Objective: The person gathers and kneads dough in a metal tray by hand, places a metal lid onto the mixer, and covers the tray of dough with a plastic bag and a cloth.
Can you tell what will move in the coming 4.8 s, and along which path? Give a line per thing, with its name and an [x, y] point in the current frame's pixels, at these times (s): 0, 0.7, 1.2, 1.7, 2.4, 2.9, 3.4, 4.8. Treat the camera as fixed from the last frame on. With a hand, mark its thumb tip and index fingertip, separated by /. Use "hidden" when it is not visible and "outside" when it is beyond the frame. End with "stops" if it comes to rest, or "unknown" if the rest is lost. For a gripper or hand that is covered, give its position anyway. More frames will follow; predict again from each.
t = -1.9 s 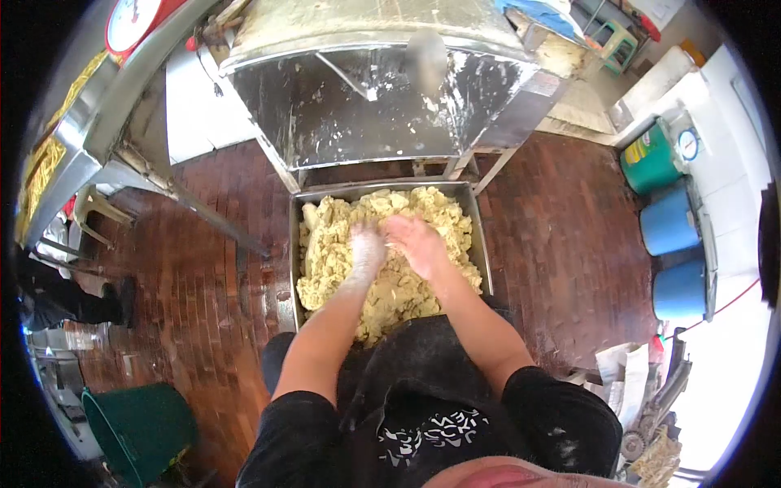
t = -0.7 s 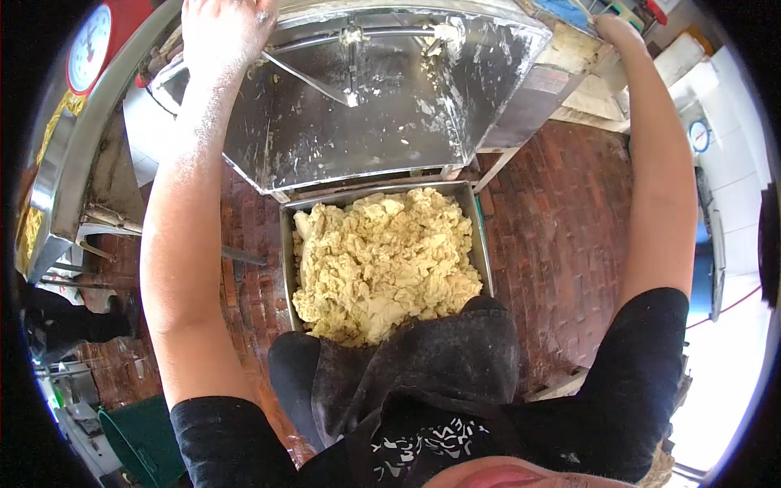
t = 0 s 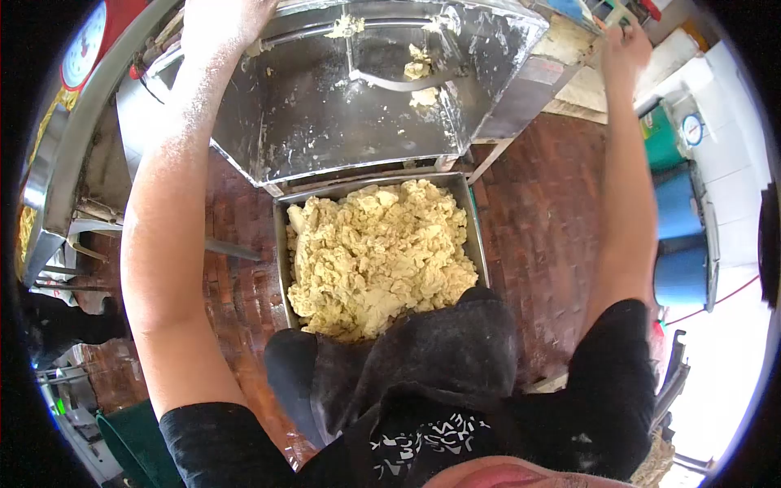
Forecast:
steel tilting mixer tub: [366, 79] [358, 90] [354, 87] [350, 84] [350, 88] hidden hidden [338, 79]
right hand: [614, 29]/[619, 28] [399, 65]/[405, 46] unknown

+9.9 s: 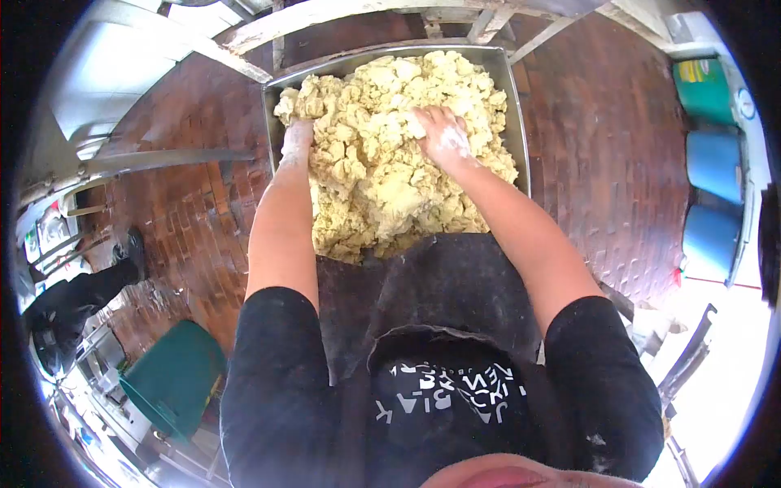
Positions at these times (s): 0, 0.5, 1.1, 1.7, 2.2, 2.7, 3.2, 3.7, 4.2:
crumbly yellow dough: [393, 152] [394, 142] [383, 145] [385, 145] [384, 153] [394, 193] [401, 195] [396, 209] [397, 200]
left hand: [319, 126]/[313, 122] [359, 159]/[337, 123] [346, 143]/[337, 118] [351, 137]/[346, 119] [354, 132]/[347, 118] [353, 138]/[348, 123] [415, 224]/[406, 194] [388, 263]/[386, 241] [430, 222]/[421, 202]
right hand: [422, 140]/[413, 112] [461, 81]/[471, 69] [408, 72]/[417, 54] [356, 94]/[354, 70] [374, 113]/[378, 96] [390, 142]/[394, 120] [423, 195]/[426, 176] [482, 214]/[485, 203] [465, 162]/[481, 142]

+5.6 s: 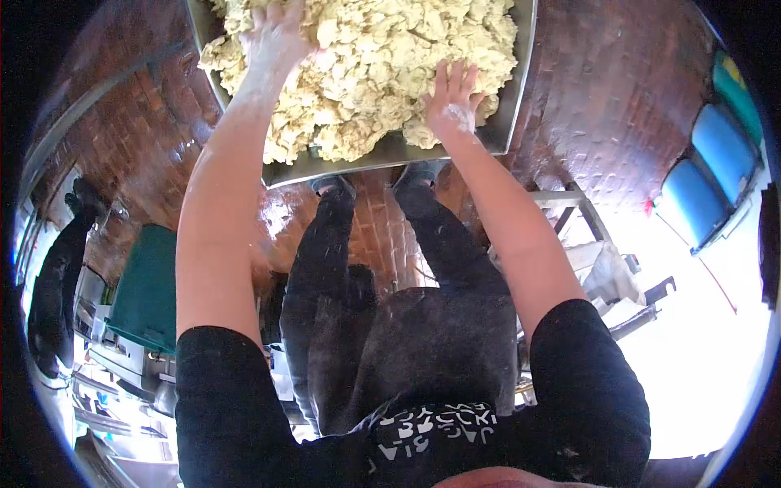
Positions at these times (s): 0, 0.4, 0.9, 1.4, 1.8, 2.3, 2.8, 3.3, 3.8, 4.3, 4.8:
crumbly yellow dough: [364, 63] [351, 70] [349, 69] [348, 60] [355, 51] [351, 46] [347, 48] [347, 47] [349, 52] [354, 57] [355, 61]
left hand: [317, 38]/outside [293, 94]/[283, 83] [332, 155]/[323, 143] [282, 79]/[250, 66] outside/[192, 14] [234, 3]/outside [238, 11]/[201, 2] [252, 33]/[234, 15] outside [348, 47]/[337, 8] [367, 115]/[377, 97]
right hand: [426, 94]/[443, 63] [371, 66]/[390, 21] [322, 50]/outside [337, 38]/outside [320, 49]/outside [316, 45]/outside [315, 44]/outside [343, 33]/outside [357, 31]/[345, 7] [385, 135]/[375, 123] [428, 122]/[423, 95]

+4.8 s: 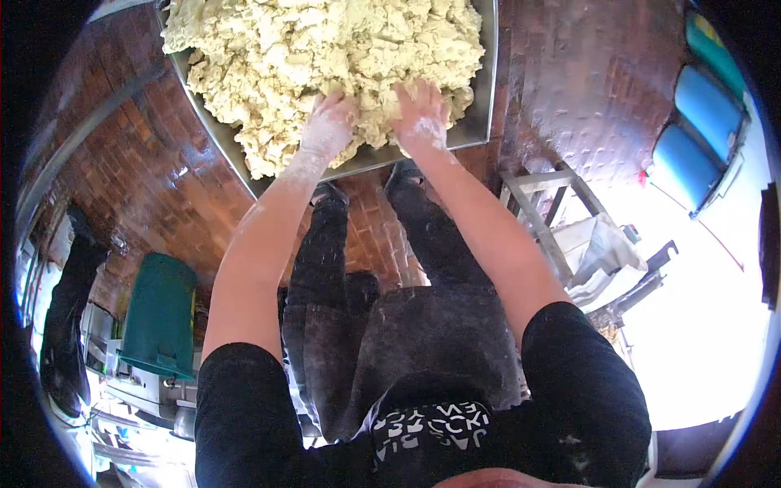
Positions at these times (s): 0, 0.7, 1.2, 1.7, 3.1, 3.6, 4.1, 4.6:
crumbly yellow dough: [327, 71] [332, 86] [331, 75] [361, 60] stops
left hand: [345, 121]/[353, 102] [381, 148]/[382, 143] [356, 135]/[352, 125] [391, 333]/[376, 343] unknown
right hand: [405, 119]/[397, 93] [454, 131]/[466, 114] [403, 137]/[403, 133] [451, 318]/[456, 295] unknown

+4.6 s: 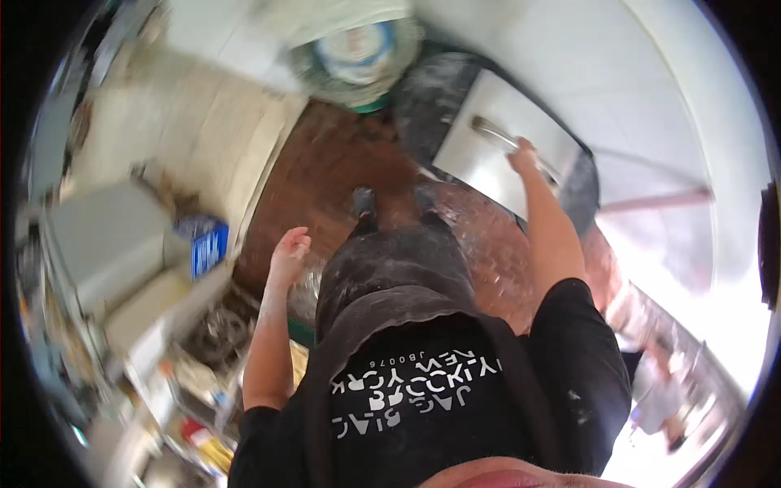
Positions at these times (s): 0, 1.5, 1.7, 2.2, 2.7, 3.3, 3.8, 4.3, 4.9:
square metal lid with handle: [509, 146] [225, 409] [226, 424] [203, 416] [195, 395] [201, 407] stops
left hand: [306, 245]/[304, 234] [298, 426]/[301, 421] [315, 427]/[320, 424] [331, 418]/[333, 416] [316, 430]/[321, 427] [315, 427]/[318, 423] [298, 425]/[303, 421] [314, 405]/[321, 402] [378, 356]/[377, 352]
right hand: [508, 155]/[517, 140] [224, 426]/[215, 417] [220, 437]/[213, 430] [201, 430]/[191, 423] [191, 408]/[185, 402] [188, 421]/[188, 417] [201, 414]/[201, 409] [221, 425]/[222, 426] [319, 441]/[323, 441]

